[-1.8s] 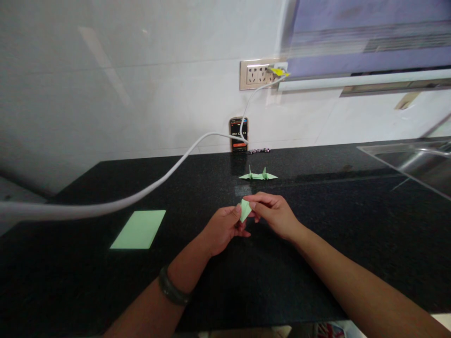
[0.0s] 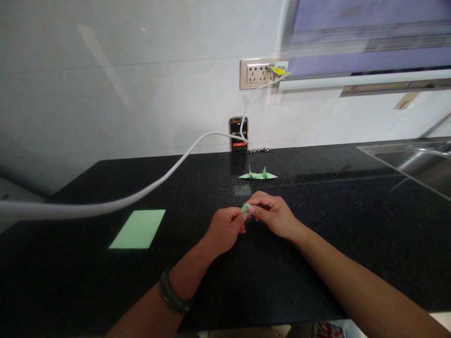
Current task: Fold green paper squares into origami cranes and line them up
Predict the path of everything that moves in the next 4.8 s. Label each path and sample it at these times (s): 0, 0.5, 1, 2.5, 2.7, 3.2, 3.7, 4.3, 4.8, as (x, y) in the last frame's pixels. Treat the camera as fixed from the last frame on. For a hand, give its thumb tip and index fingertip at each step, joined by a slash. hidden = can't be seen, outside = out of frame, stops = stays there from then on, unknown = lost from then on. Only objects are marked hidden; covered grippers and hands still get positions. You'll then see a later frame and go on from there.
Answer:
left hand: (249, 213)/(248, 227) (249, 215)/(253, 223) (251, 218)/(249, 232) (247, 213)/(247, 219) (239, 202)/(239, 208) (237, 201)/(238, 208) (238, 201)/(240, 208) (243, 210)/(244, 208) (238, 211)/(247, 213)
right hand: (249, 209)/(244, 208) (251, 208)/(246, 212) (247, 213)/(253, 213) (250, 203)/(253, 209) (245, 211)/(248, 216) (245, 211)/(243, 221) (243, 213)/(242, 219) (250, 209)/(248, 212) (253, 211)/(243, 199)

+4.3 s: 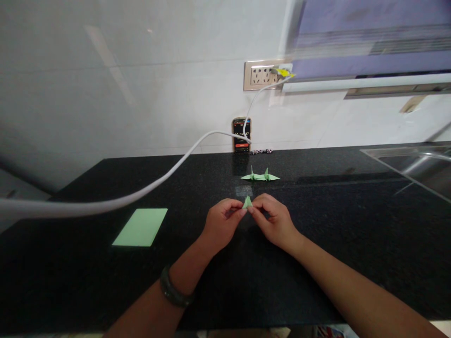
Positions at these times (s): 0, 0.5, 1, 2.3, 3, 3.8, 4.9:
green origami paper crane: (247, 204) (248, 210) (247, 210) (244, 202) (246, 208) (253, 211) (245, 202)
left hand: (245, 211)/(246, 209) (240, 212)/(248, 214) (240, 211)/(247, 213) (245, 209)/(244, 203) (250, 215)/(245, 220) (257, 223)/(251, 228) (246, 208)/(250, 213)
right hand: (252, 210)/(250, 213) (255, 213)/(245, 200) (254, 212)/(244, 201) (248, 211)/(249, 209) (247, 214)/(246, 211) (248, 216)/(251, 220) (251, 206)/(250, 210)

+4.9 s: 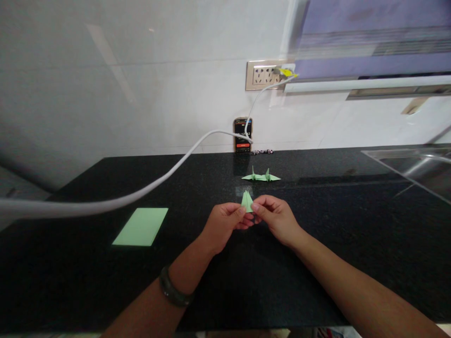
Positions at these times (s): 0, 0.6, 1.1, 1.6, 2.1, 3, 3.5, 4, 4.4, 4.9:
right hand: (253, 207)/(252, 210) (251, 209)/(250, 212) (253, 210)/(253, 204) (253, 210)/(251, 207) (254, 212)/(248, 209) (256, 215)/(245, 216) (257, 212)/(247, 210) (256, 212)/(247, 210) (257, 214)/(246, 213) (258, 202)/(252, 201)

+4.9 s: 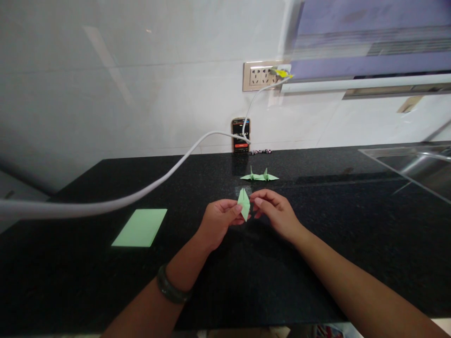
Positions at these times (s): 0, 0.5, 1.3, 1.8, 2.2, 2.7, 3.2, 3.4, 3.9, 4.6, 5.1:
left hand: (243, 206)/(247, 208) (245, 208)/(249, 207) (247, 212)/(246, 216) (247, 210)/(246, 209) (239, 203)/(245, 206) (245, 208)/(244, 203) (247, 212)/(248, 207) (246, 213)/(249, 210) (250, 216)/(250, 204) (242, 207)/(245, 205) (245, 209)/(245, 204)
right hand: (256, 202)/(250, 200) (249, 209)/(248, 207) (246, 213)/(246, 214) (249, 209)/(250, 216) (249, 212)/(246, 197) (247, 208)/(250, 209) (249, 210)/(252, 205) (249, 209)/(252, 205) (252, 210)/(248, 211) (251, 217)/(243, 215) (250, 208)/(248, 206)

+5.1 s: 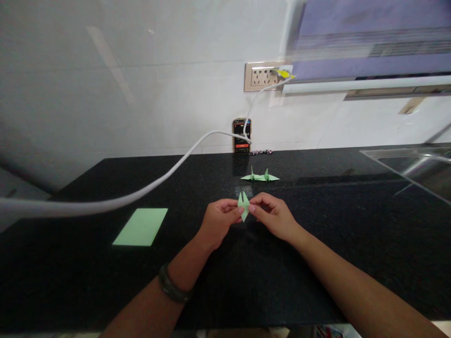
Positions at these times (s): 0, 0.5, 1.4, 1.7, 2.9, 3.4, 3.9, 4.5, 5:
green origami paper crane: (244, 207) (245, 208) (245, 212) (248, 206) (244, 208) (241, 214) (242, 219) stops
left hand: (246, 209)/(245, 205) (244, 206)/(247, 207) (249, 213)/(249, 210) (245, 206)/(247, 208) (244, 205)/(244, 205) (244, 207)/(246, 207) (246, 209)/(251, 213) (248, 212)/(252, 217) (249, 215)/(250, 217)
right hand: (251, 209)/(249, 206) (250, 207)/(248, 210) (249, 209)/(249, 214) (251, 204)/(252, 209) (248, 210)/(247, 216) (247, 212)/(246, 215) (250, 209)/(247, 210) (250, 215)/(249, 215) (251, 215)/(251, 216)

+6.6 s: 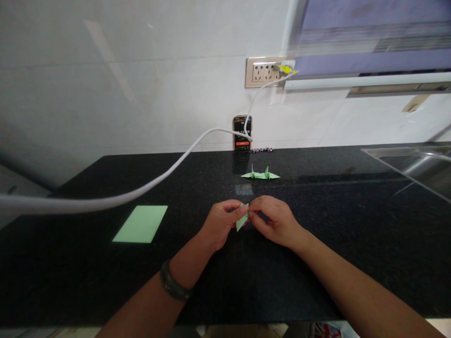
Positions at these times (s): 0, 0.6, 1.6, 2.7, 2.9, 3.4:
green origami paper crane: (242, 218) (239, 215) (246, 205) (248, 209) (246, 205) (246, 201)
left hand: (248, 208)/(250, 212) (242, 203)/(246, 204) (243, 206)/(240, 203) (244, 206)/(246, 219) (241, 203)/(245, 214) (240, 200)/(248, 210)
right hand: (253, 216)/(248, 215) (255, 212)/(250, 211) (250, 211)/(249, 213) (254, 206)/(254, 215) (253, 204)/(253, 210) (254, 203)/(254, 208)

